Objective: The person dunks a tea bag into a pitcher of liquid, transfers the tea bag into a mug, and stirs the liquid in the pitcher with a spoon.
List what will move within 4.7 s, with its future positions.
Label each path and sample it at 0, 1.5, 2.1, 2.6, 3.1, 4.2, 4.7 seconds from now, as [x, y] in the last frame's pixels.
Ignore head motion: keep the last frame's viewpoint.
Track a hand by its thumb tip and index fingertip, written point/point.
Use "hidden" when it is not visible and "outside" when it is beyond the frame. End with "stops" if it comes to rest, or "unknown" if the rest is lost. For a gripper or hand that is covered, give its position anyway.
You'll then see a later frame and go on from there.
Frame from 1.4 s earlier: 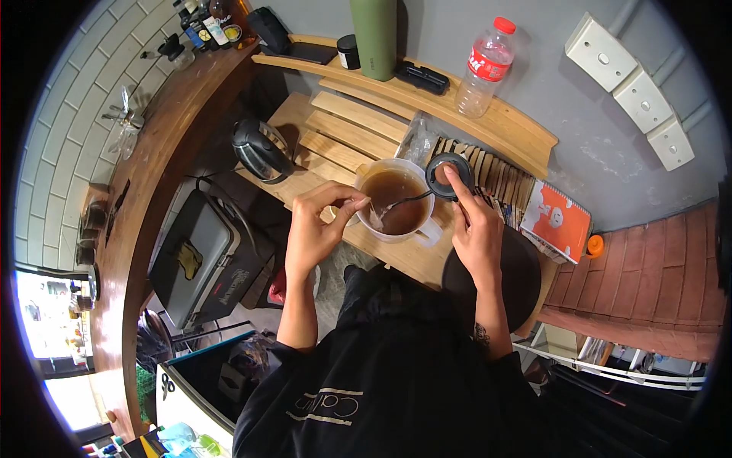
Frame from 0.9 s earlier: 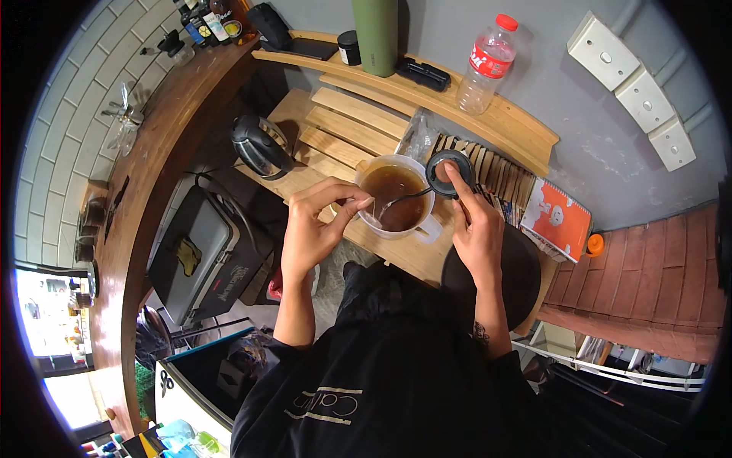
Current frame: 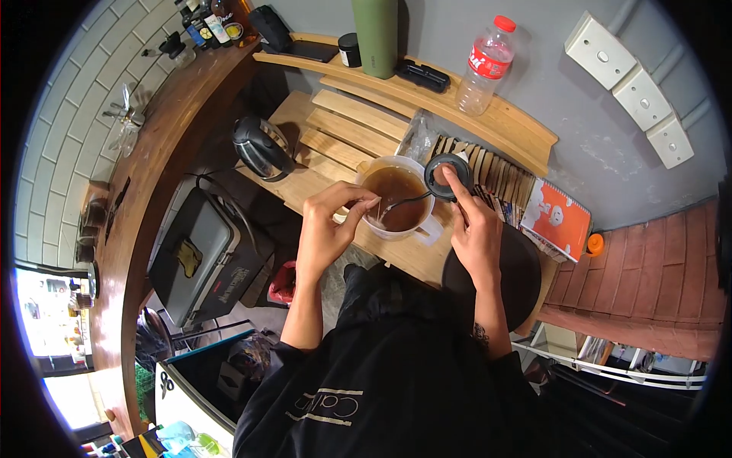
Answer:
left hand: [370, 203]/[372, 195] [374, 190]/[379, 180] stops

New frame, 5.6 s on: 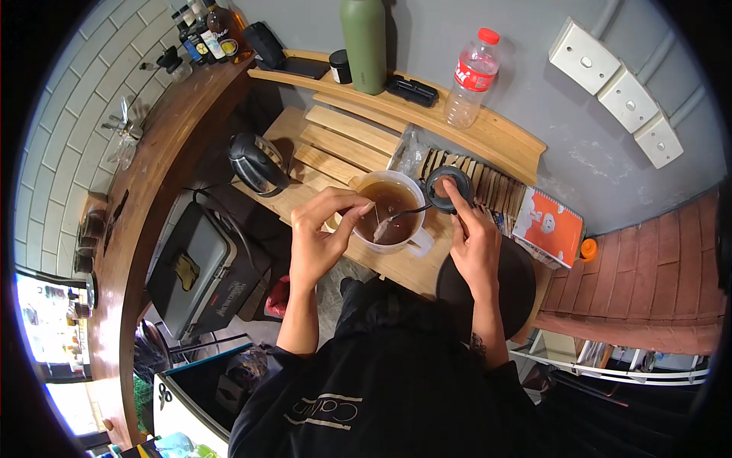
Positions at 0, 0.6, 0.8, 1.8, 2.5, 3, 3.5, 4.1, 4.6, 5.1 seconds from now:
left hand: [362, 207]/[365, 199] [367, 205]/[368, 199] [366, 201]/[367, 194] [370, 202]/[368, 197] [371, 202]/[370, 197] [369, 202]/[368, 196] [375, 201]/[374, 195] stops

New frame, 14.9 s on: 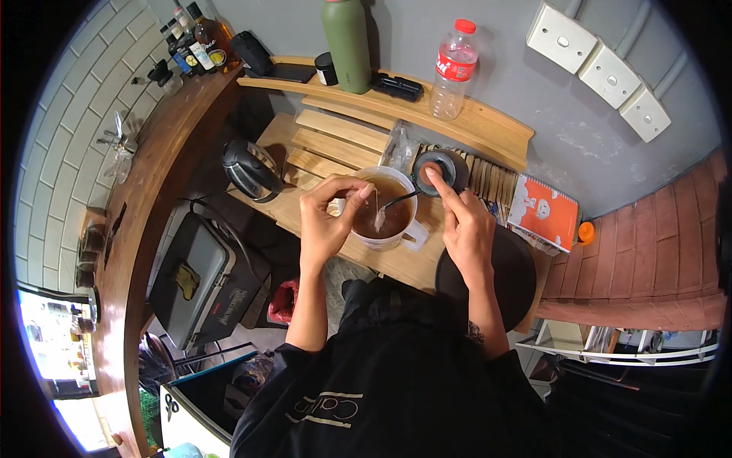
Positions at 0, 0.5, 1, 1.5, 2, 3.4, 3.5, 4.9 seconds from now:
right hand: [452, 207]/[431, 172] [453, 203]/[430, 171] [451, 204]/[427, 174] [451, 206]/[425, 174] [450, 204]/[423, 173] [448, 209]/[422, 175] [448, 209]/[422, 176] [440, 204]/[410, 179]

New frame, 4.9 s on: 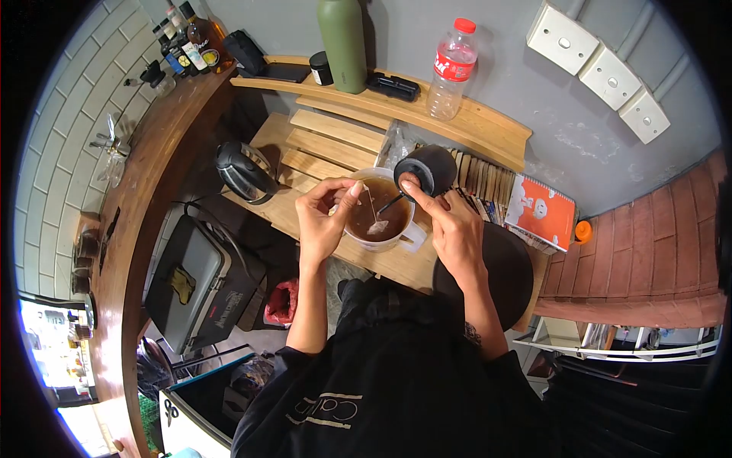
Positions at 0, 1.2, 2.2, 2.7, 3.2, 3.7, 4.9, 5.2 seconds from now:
small black gooseneck kettle: [427, 173] [425, 172] [432, 181] [430, 196] [426, 199] [237, 395] [195, 446] [185, 447]
left hand: [360, 190]/[357, 183] [359, 193]/[355, 187] [350, 202]/[348, 198] [315, 242]/[315, 240] [332, 277]/[330, 270] [278, 422]/[274, 412] outside [214, 455]/[211, 449]
right hand: [439, 207]/[408, 182] [437, 210]/[406, 186] [446, 214]/[428, 185] [440, 222]/[442, 192] [440, 227]/[447, 191] [261, 400]/[231, 386] [199, 441]/[182, 442] [193, 443]/[175, 443]

